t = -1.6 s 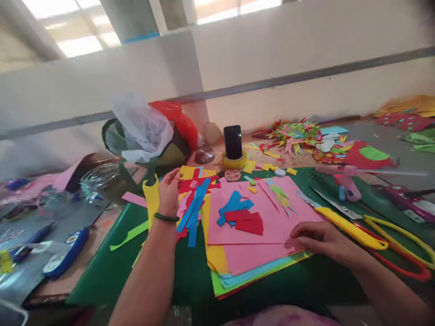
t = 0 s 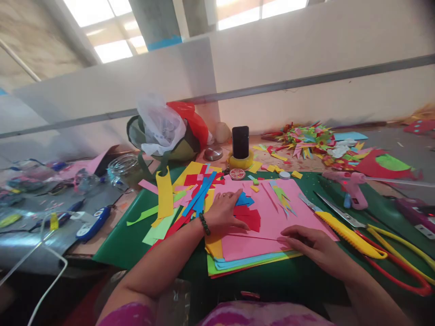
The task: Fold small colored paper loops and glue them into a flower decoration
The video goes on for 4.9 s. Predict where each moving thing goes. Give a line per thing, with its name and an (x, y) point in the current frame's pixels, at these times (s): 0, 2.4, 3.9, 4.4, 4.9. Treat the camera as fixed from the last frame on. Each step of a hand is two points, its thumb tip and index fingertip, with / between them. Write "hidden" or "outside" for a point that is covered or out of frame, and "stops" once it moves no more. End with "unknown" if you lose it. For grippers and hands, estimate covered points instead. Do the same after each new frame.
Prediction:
wide yellow paper strip: (164, 195) (163, 196) (256, 239) (258, 240) (178, 159)
bunch of short blue and red paper strips: (246, 210) (229, 201) stops
left hand: (250, 228)/(244, 189) (168, 182)/(163, 182) (192, 218)/(194, 223) (151, 221)/(156, 224) (152, 219)/(157, 221)
right hand: (283, 238)/(279, 239) (284, 236)/(281, 235) (283, 245)/(275, 244) (280, 234)/(273, 232) (184, 149)/(191, 153)

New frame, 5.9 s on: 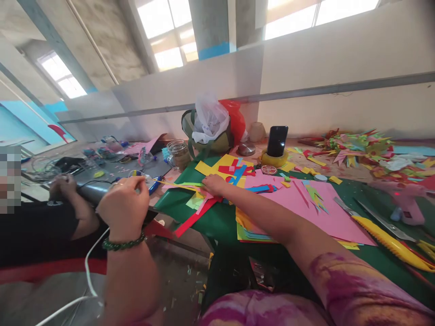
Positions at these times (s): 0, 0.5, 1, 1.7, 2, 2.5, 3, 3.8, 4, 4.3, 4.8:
narrow yellow paper strip: (166, 193) (141, 198) (170, 203) (273, 208) (271, 211) (269, 210) (274, 201) (275, 205) (278, 206) (279, 207) (287, 213)
long yellow paper strip: hidden hidden hidden hidden hidden hidden (194, 179) (181, 190) (186, 187) (196, 182) (184, 187)
left hand: (141, 179)/(142, 179) (105, 208)/(102, 194) (148, 192)/(143, 189) (232, 203)/(242, 207) (214, 197)/(218, 197) (198, 179)/(198, 183) (180, 176)/(178, 179) (156, 199)/(150, 202) unknown
right hand: (200, 188)/(205, 185) (203, 197)/(201, 187) (183, 224)/(183, 219) (309, 207)/(306, 211) (308, 210)/(305, 208) (308, 211)/(304, 210) (309, 208)/(304, 205) (310, 209)/(308, 205) (314, 208)/(311, 205) (316, 209)/(308, 205) (330, 212)/(320, 206)

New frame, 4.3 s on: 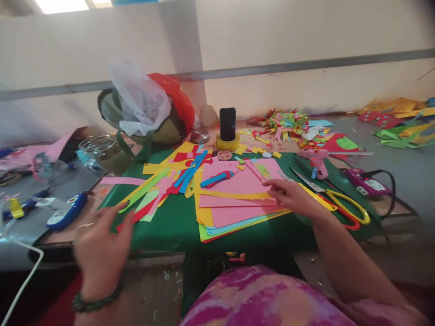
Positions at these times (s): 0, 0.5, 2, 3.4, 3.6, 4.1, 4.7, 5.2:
narrow yellow paper strip: (237, 196) (243, 200) (232, 225) (236, 203) (243, 206) (239, 207) (238, 204) (238, 202)
long yellow paper strip: (139, 192) (118, 204) stops
left hand: (137, 210)/(130, 205) (231, 203)/(241, 193) (230, 232)/(228, 201) (223, 209)/(226, 200) (233, 210)/(237, 208) (214, 207)/(216, 210) (209, 204)/(210, 207) (199, 205)/(200, 208)
right hand: (266, 190)/(260, 187) (276, 191)/(268, 187) (227, 167)/(227, 168) (263, 203)/(255, 203) (264, 206)/(256, 205) (278, 208)/(266, 209) (280, 202)/(272, 205) (284, 197)/(276, 199)

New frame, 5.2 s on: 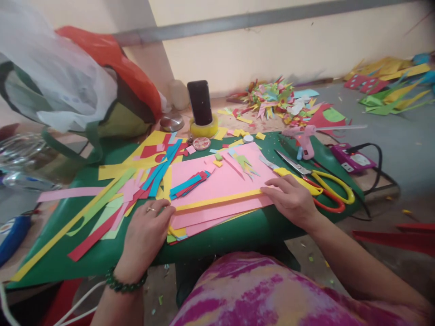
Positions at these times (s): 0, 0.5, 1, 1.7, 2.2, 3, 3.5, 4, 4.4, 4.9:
left hand: (172, 211)/(176, 213) (211, 207)/(215, 211) (214, 205)/(214, 210) (212, 198)/(213, 205) (211, 198)/(211, 205) (210, 196)/(212, 206) (210, 193)/(211, 203) (209, 194)/(212, 201) (214, 204)/(228, 195) (212, 206)/(228, 197)
right hand: (268, 188)/(260, 191) (238, 201)/(234, 201) (231, 201)/(230, 203) (233, 193)/(234, 197) (236, 192)/(237, 196) (237, 187)/(239, 193) (236, 188)/(239, 193) (237, 187)/(239, 193) (236, 188)/(239, 192) (245, 185)/(246, 190)

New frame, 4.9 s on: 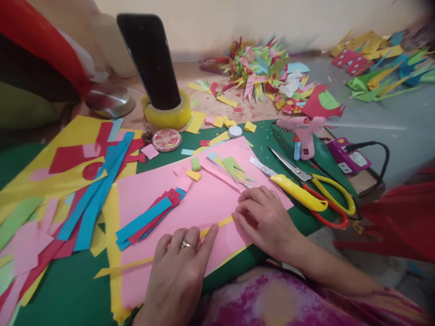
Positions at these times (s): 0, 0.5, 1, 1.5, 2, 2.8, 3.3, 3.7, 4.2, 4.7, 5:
narrow yellow paper strip: (204, 232) (204, 232) (204, 232) (204, 232) (203, 233) (200, 239) (200, 239) (201, 238) (200, 240) (203, 240) (211, 236)
left hand: (192, 247)/(213, 226) (190, 247)/(213, 227) (187, 249)/(212, 227) (189, 250)/(213, 228) (188, 247)/(212, 227) (193, 242)/(190, 242) (180, 243)/(180, 249) (155, 257)/(157, 263) (125, 274)/(129, 278) (68, 308)/(85, 290) (237, 307)/(208, 242)
right hand: (238, 209)/(239, 216) (246, 204)/(248, 210) (251, 202)/(251, 208) (257, 198)/(256, 201) (268, 200)/(255, 198) (232, 237)/(216, 230) (236, 233)/(217, 230) (239, 234)/(216, 231) (240, 235)/(214, 232) (238, 236)/(212, 232) (234, 236)/(215, 231)

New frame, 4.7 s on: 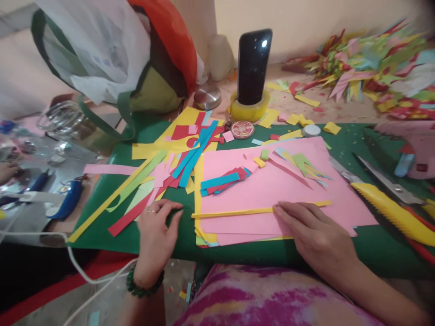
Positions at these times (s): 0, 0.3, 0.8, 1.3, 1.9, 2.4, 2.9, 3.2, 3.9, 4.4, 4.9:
narrow yellow paper strip: (258, 211) (268, 210) (257, 209) (255, 208) (264, 194) (255, 197) (253, 211) (265, 212) (253, 209) (263, 209) (271, 209)
left hand: (176, 210)/(181, 207) (283, 272)/(265, 213) (246, 251)/(222, 202) (232, 245)/(216, 203) (254, 249)/(231, 199) (255, 249)/(231, 199) (237, 249)/(223, 204) (274, 259)/(264, 209) (272, 252)/(263, 209) (286, 266)/(272, 208) (289, 264)/(274, 206)
right hand: (295, 220)/(269, 208) (291, 219)/(271, 209) (291, 218)/(271, 210) (290, 217)/(272, 205) (240, 224)/(229, 204) (301, 206)/(283, 189) (307, 233)/(283, 218) (301, 215)/(297, 205) (301, 204)/(305, 211) (313, 204)/(304, 203) (303, 206)/(296, 203)

